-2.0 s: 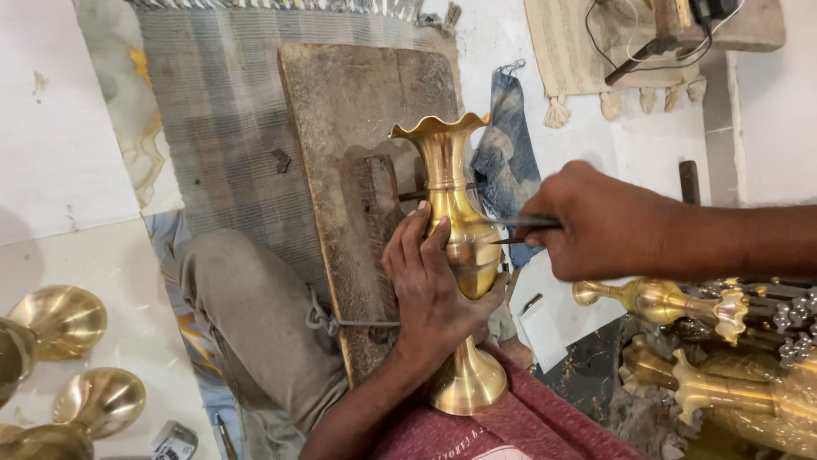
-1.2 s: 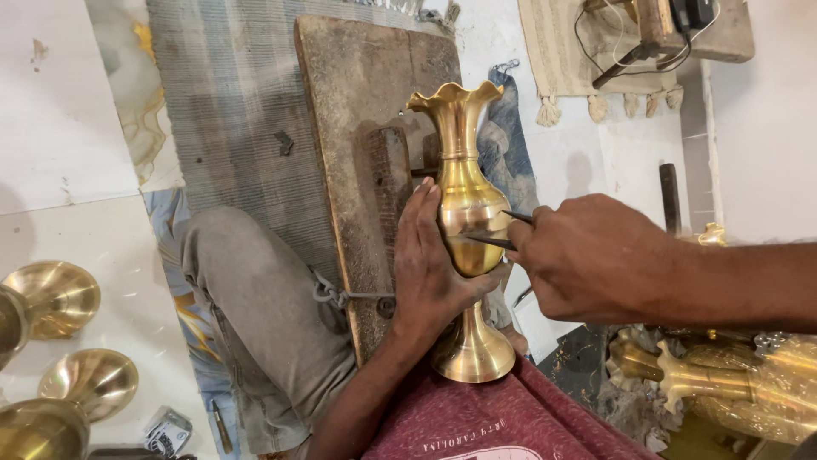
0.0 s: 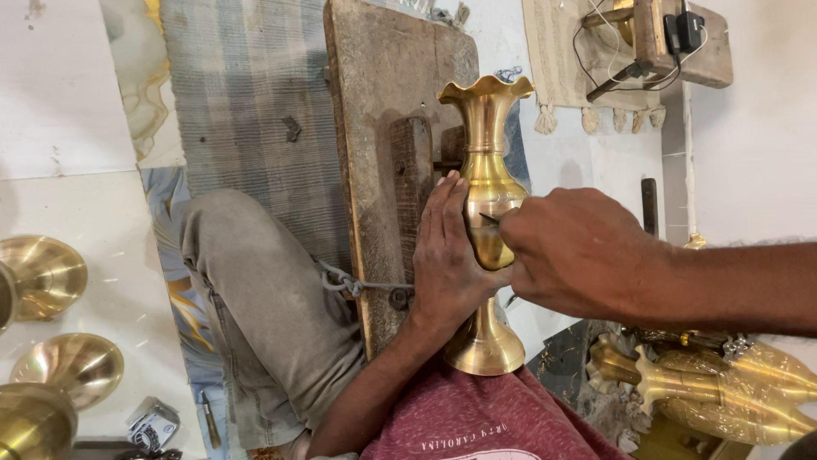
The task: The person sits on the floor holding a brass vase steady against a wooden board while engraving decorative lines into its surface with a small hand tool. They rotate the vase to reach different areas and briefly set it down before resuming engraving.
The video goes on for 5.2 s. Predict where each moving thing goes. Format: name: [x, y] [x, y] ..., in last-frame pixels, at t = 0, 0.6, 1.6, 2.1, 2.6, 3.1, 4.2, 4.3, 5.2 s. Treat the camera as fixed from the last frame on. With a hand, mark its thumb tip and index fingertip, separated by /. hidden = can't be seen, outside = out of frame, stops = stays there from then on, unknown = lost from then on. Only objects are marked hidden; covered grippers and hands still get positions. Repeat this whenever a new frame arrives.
brass vase with fluted rim: [492, 215] [495, 216] [493, 218] [491, 219] [490, 221] [487, 220] [472, 223] [470, 224] [477, 230]
dark metal divider tool: [495, 220] [533, 237] [550, 230] [546, 255] [552, 250] [526, 224] [495, 203] [501, 203] [517, 257]
left hand: [527, 265]/[459, 183] [519, 262]/[460, 180] [513, 263]/[457, 180] [512, 267]/[458, 180] [510, 266]/[457, 181] [510, 267]/[458, 179] [491, 269]/[449, 181] [486, 268]/[446, 183] [493, 264]/[463, 208]
right hand: [534, 256]/[538, 258] [545, 259]/[544, 238] [554, 275]/[508, 236] [556, 276]/[552, 258] [564, 269]/[560, 254] [556, 239]/[587, 221] [525, 193]/[559, 168] [526, 191]/[562, 167] [521, 252]/[513, 229]

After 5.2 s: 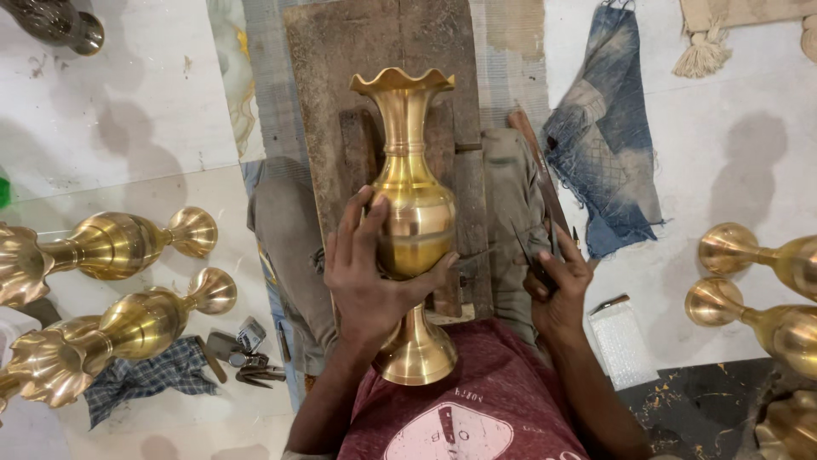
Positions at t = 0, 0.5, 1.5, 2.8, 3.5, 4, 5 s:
brass vase with fluted rim: [411, 225] [412, 223] [410, 210] [415, 226] [409, 209] [413, 208] [415, 224]
dark metal divider tool: [543, 256] [543, 250] [513, 237] [504, 265] [502, 205] [490, 203] [487, 260]
left hand: [444, 263]/[380, 203] [444, 260]/[377, 198] [440, 229]/[374, 179] [445, 292]/[377, 180] [442, 227]/[376, 180] [447, 225]/[381, 179] [446, 286]/[381, 181]
right hand: [543, 251]/[548, 220] [528, 263]/[542, 213] [479, 256]/[480, 176] [497, 274]/[519, 263] [490, 225]/[466, 190] [480, 229]/[456, 189] [501, 267]/[455, 266]

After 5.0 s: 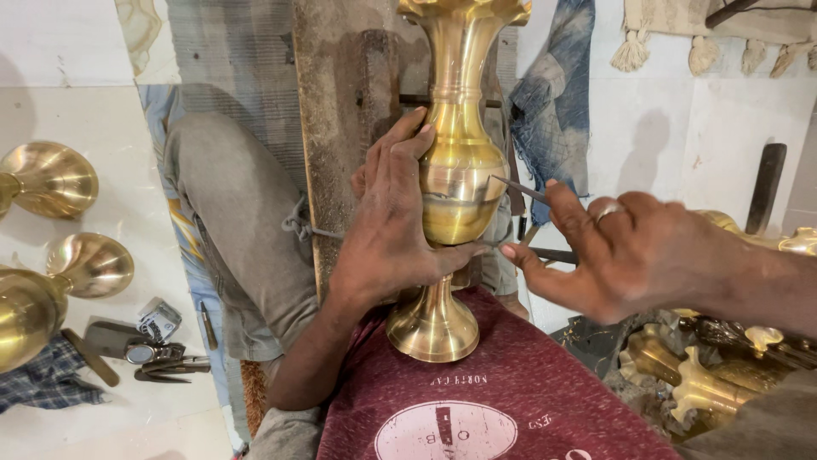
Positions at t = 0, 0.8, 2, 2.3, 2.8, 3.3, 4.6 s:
brass vase with fluted rim: [460, 185] [457, 167] [465, 189] [465, 188] [466, 186] [469, 186] [461, 186]
dark metal divider tool: [546, 227] [574, 168] [542, 226] [540, 228] [569, 167] [591, 169] [494, 200]
left hand: [482, 255]/[427, 130] [500, 187]/[424, 132] [479, 262]/[435, 132] [479, 262]/[434, 132] [481, 263]/[435, 136] [481, 259]/[438, 142] [476, 257]/[427, 136]
right hand: [560, 234]/[509, 234] [592, 188]/[533, 168] [583, 212]/[544, 192] [578, 220]/[543, 203] [596, 193]/[574, 191] [604, 191]/[559, 194] [493, 235]/[503, 207]

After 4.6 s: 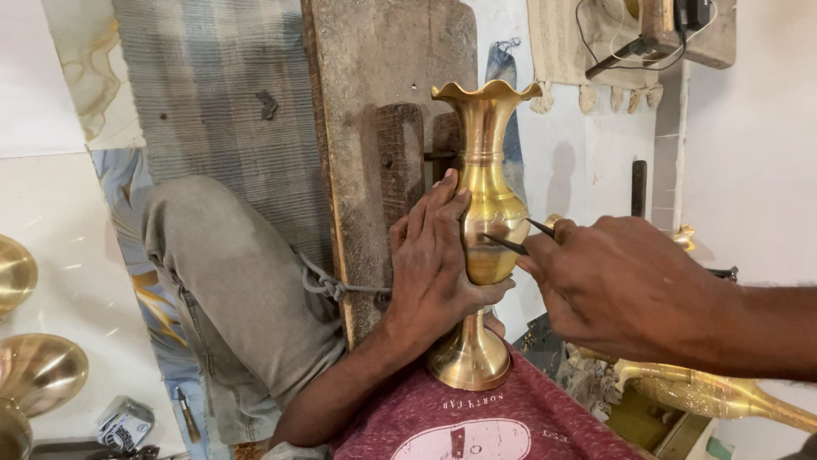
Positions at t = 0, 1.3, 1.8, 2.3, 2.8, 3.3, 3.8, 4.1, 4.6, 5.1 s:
brass vase with fluted rim: [492, 230] [493, 229] [490, 230] [491, 231] [486, 232] [483, 235] [474, 235] [469, 235] [458, 237] [449, 238]
dark metal divider tool: [526, 239] [529, 244] [528, 253] [549, 248] [550, 257] [543, 250] [537, 233] [501, 221] [505, 206] [652, 153]
left hand: [507, 288]/[462, 191] [507, 289]/[462, 192] [508, 285]/[459, 192] [507, 289]/[455, 192] [499, 292]/[451, 193] [496, 292]/[457, 191] [488, 288]/[450, 192] [490, 288]/[451, 193] [485, 288]/[435, 193] [482, 294]/[421, 195]
right hand: [539, 269]/[527, 243] [562, 289]/[542, 253] [556, 288]/[548, 253] [572, 279]/[521, 255] [567, 276]/[563, 265] [559, 268]/[580, 256] [556, 262]/[585, 244] [537, 228]/[585, 208] [518, 187]/[561, 162] [685, 174]/[654, 165]

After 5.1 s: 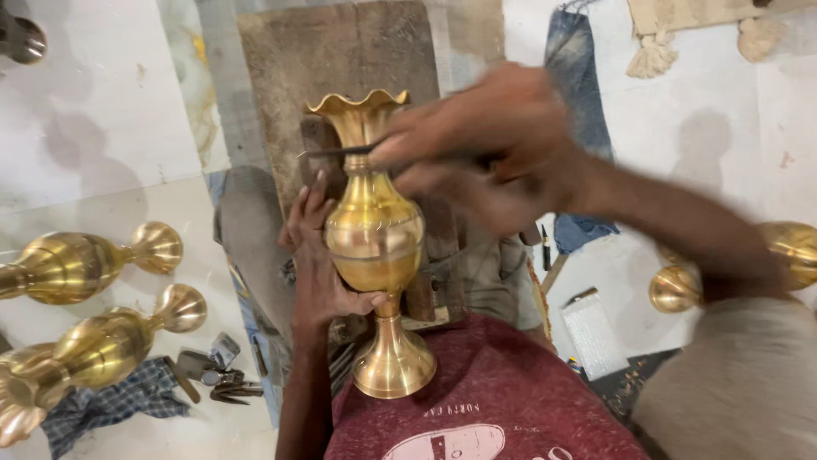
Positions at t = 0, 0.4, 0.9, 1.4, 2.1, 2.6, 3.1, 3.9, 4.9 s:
brass vase with fluted rim: [374, 239] [377, 238] [375, 233] [362, 237] [37, 215] [54, 197] [68, 180] stops
dark metal divider tool: [364, 151] [495, 169] [475, 164] [471, 174] [469, 197] [609, 269] outside outside [488, 176]
brass vase with fluted rim: [683, 290] [683, 290] [683, 290] [683, 290] [683, 290] [683, 290] [796, 339] [717, 355] [351, 243]
left hand: [392, 297]/[343, 198] [420, 290]/[327, 231] [401, 270]/[316, 207] [390, 284]/[340, 174] [88, 177]/outside unknown
right hand: [427, 170]/[421, 160] [465, 148]/[493, 113] [448, 143]/[470, 108] [452, 154]/[467, 126] [448, 171]/[465, 140] [577, 250]/[594, 242] outside outside [449, 169]/[474, 186]

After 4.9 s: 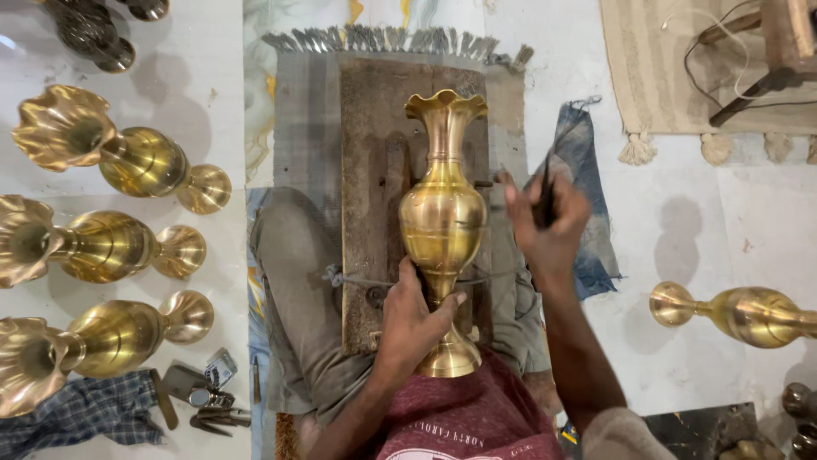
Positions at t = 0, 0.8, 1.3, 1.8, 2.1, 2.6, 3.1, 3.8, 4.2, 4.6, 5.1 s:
dark metal divider tool: [545, 194] [547, 258] [540, 232] [537, 222] [529, 212] [495, 246] [503, 264] [506, 233] [521, 213] [536, 242] [522, 246]
brass vase with fluted rim: [443, 224] [451, 168] [431, 153] [413, 148] [410, 155] [396, 179] [401, 189] [396, 192] [385, 185] [389, 180] [393, 179]
left hand: [459, 296]/[423, 253] [473, 245]/[422, 185] [473, 241]/[423, 197] [475, 240]/[425, 198] [476, 242]/[426, 201] [474, 287]/[426, 192] [471, 287]/[427, 192] [467, 285]/[427, 192] [468, 286]/[429, 196] stops
right hand: [512, 187]/[532, 202] [511, 270]/[535, 202] [508, 253]/[515, 184] [511, 245]/[506, 177] [501, 238]/[490, 168] [546, 257]/[518, 243] [529, 263]/[558, 266] [552, 247]/[518, 234] [522, 232]/[525, 244] [557, 252]/[547, 231] [557, 250]/[544, 244]

